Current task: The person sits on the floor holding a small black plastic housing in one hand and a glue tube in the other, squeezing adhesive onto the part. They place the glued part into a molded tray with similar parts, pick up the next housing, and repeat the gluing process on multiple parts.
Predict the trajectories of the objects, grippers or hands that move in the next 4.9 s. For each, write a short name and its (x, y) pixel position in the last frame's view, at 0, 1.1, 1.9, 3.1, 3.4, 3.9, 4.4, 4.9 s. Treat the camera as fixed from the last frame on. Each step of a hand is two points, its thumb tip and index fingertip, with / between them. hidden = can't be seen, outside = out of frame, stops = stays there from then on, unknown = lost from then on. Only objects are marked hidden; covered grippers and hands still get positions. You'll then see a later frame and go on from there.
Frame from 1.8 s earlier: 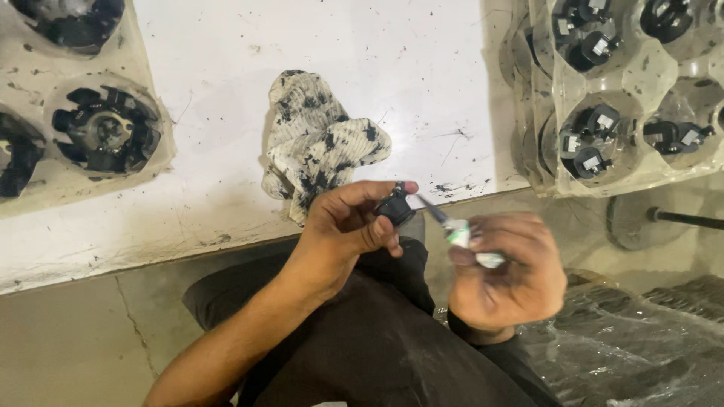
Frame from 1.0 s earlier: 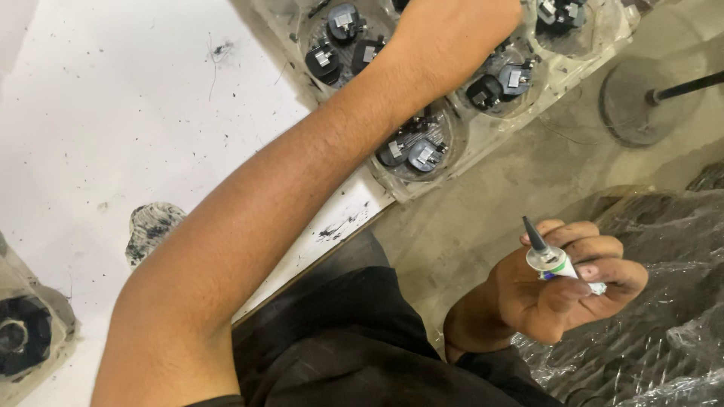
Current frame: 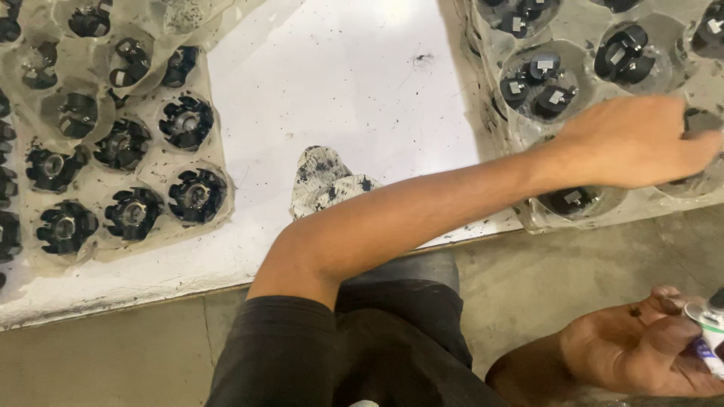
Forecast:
glue tube with nozzle: (710, 333) (456, 247) (413, 305) (418, 307) (414, 304) (424, 295) (423, 293) (412, 290)
small black plastic housing: hidden (338, 242) (337, 247) (344, 250) (347, 249) (367, 259) (371, 260) (360, 258)
left hand: (708, 142)/(648, 165) (363, 257)/(340, 220) (355, 263)/(345, 226) (360, 270)/(352, 228) (363, 270)/(354, 229) (369, 277)/(383, 243) (366, 275)/(390, 246) (354, 268)/(386, 248)
right hand: (695, 319)/(717, 320) (446, 262)/(465, 236) (395, 308)/(418, 302) (414, 302)/(420, 305) (409, 301)/(417, 305) (418, 297)/(433, 297) (420, 294)/(431, 295) (409, 291)/(425, 288)

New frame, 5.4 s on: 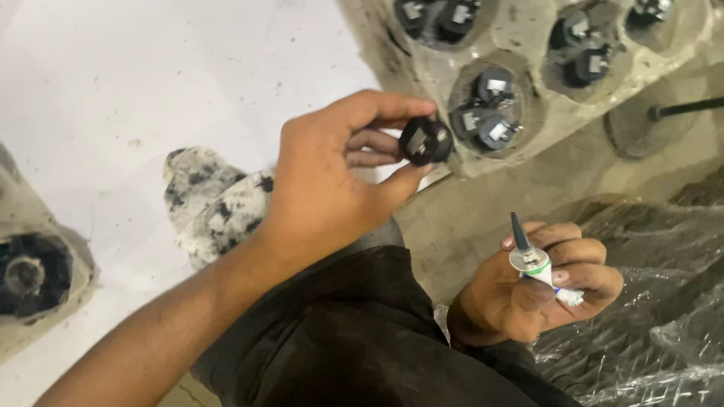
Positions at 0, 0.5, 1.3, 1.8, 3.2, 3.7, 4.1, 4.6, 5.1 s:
glue tube with nozzle: (536, 268) (604, 271) (383, 206) (333, 219) (335, 200) (462, 227) (529, 230) (531, 220) (405, 266)
small black plastic housing: (425, 141) (549, 73) (561, 74) stops
small black plastic housing: hidden hidden hidden hidden hidden hidden hidden outside (325, 227)
left hand: (420, 171)/(425, 113) (548, 87)/(527, 53) (367, 219)/(362, 199) (329, 235)/(312, 223) (312, 219)/(303, 207) (334, 162)/(325, 141) unknown
right hand: (541, 292)/(567, 273) (611, 292)/(627, 278) (397, 221)/(394, 177) (355, 197)/(353, 164) (345, 199)/(334, 178) (467, 237)/(471, 223) (530, 242)/(542, 236) (531, 230)/(540, 227) (390, 267)/(425, 269)

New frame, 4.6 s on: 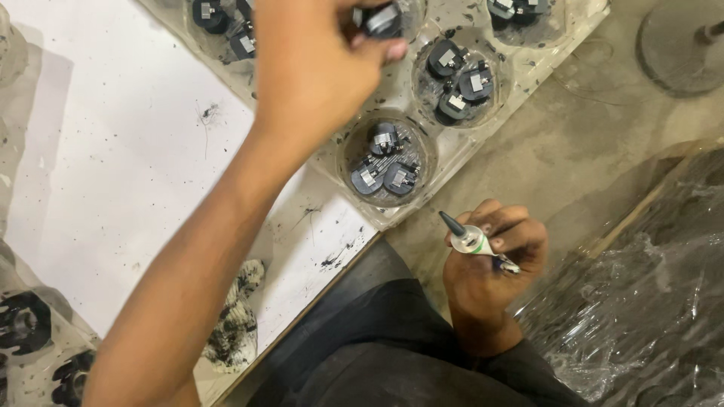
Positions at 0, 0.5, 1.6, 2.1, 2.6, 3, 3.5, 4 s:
glue tube with nozzle: (477, 243) (356, 320) (331, 331) (335, 336) (351, 327) (345, 343) (341, 348) (343, 349)
small black plastic housing: (380, 20) (278, 303) (274, 328) (275, 331) (235, 322) (230, 340) (243, 343) (244, 338)
left hand: (385, 50)/(368, 31) (312, 313)/(278, 263) (278, 332)/(301, 293) (271, 335)/(305, 294) (277, 318)/(240, 294) (274, 333)/(233, 310) (277, 338)/(247, 310) (281, 335)/(249, 307)
right hand: (474, 256)/(494, 246) (348, 322)/(369, 321) (330, 324)/(338, 327) (345, 331)/(339, 331) (344, 330)/(364, 318) (338, 330)/(331, 317) (335, 328)/(325, 328) (337, 330)/(327, 331)

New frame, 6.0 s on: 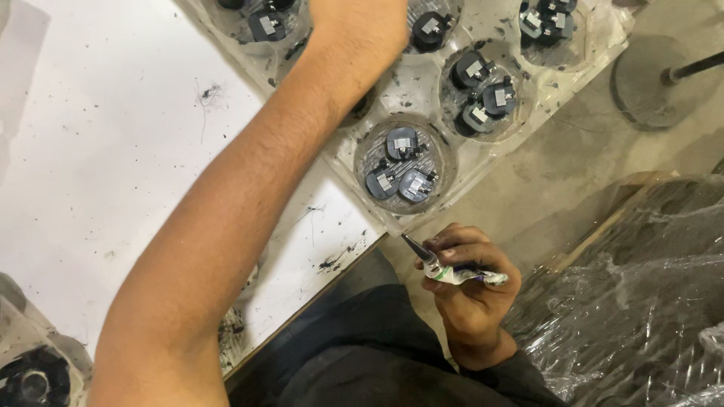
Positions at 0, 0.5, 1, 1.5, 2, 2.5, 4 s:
glue tube with nozzle: (447, 272) (439, 283) (371, 345) (341, 347) (338, 346) (336, 352) (349, 351)
small black plastic housing: hidden (288, 146) (247, 306) (259, 308) (273, 307) (273, 305) (312, 320)
right hand: (431, 279)/(447, 256) (415, 281)/(430, 262) (362, 335)/(354, 326) (323, 331)/(323, 329) (331, 332)/(320, 328) (319, 334)/(320, 333) (333, 337)/(336, 332)

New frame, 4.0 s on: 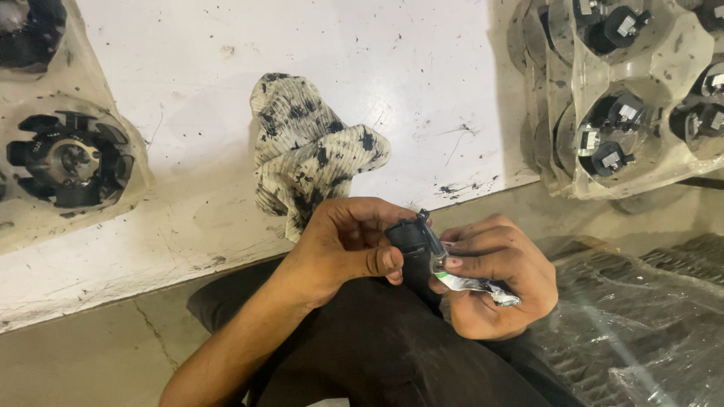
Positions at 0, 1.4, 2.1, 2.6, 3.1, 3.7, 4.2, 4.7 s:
glue tube with nozzle: (462, 282) (555, 276) (532, 258) (529, 261) (487, 272) (471, 282) stops
small black plastic housing: (411, 236) hidden outside stops
small black plastic housing: outside outside outside outside (351, 194) (398, 210) (407, 215) (410, 209)
left hand: (398, 255)/(414, 222) (621, 17)/outside outside outside (371, 213)/(377, 158) (400, 228)/(427, 181) (400, 236)/(429, 190) (406, 232)/(424, 183)
right hand: (440, 261)/(458, 258) (540, 266)/(558, 260) (506, 244)/(544, 243) (511, 243)/(538, 242) (476, 259)/(498, 248) (450, 268)/(462, 260) (459, 268)/(460, 261) (458, 270)/(460, 261)

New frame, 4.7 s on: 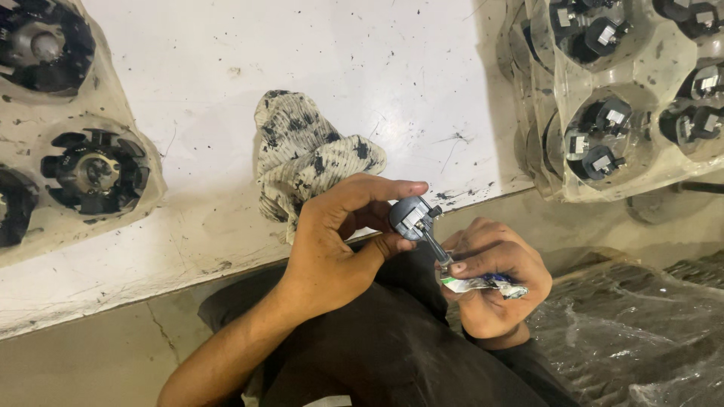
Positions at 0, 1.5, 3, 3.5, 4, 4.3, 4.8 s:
glue tube with nozzle: (471, 283) (469, 292) (527, 290) (490, 290) (484, 275) (476, 274) (489, 270)
small black plastic housing: (681, 125) (681, 125) (681, 125) (681, 125) (681, 125) (664, 128) (628, 135)
small black plastic housing: (412, 217) (414, 242) hidden hidden hidden outside outside
left hand: (405, 238)/(420, 190) (398, 264)/(421, 227) unknown
right hand: (456, 275)/(459, 267) (452, 277)/(459, 270) (516, 291)/(516, 278) (483, 292)/(480, 275) (474, 281)/(475, 265) (464, 278)/(470, 265) (475, 263)/(491, 256)

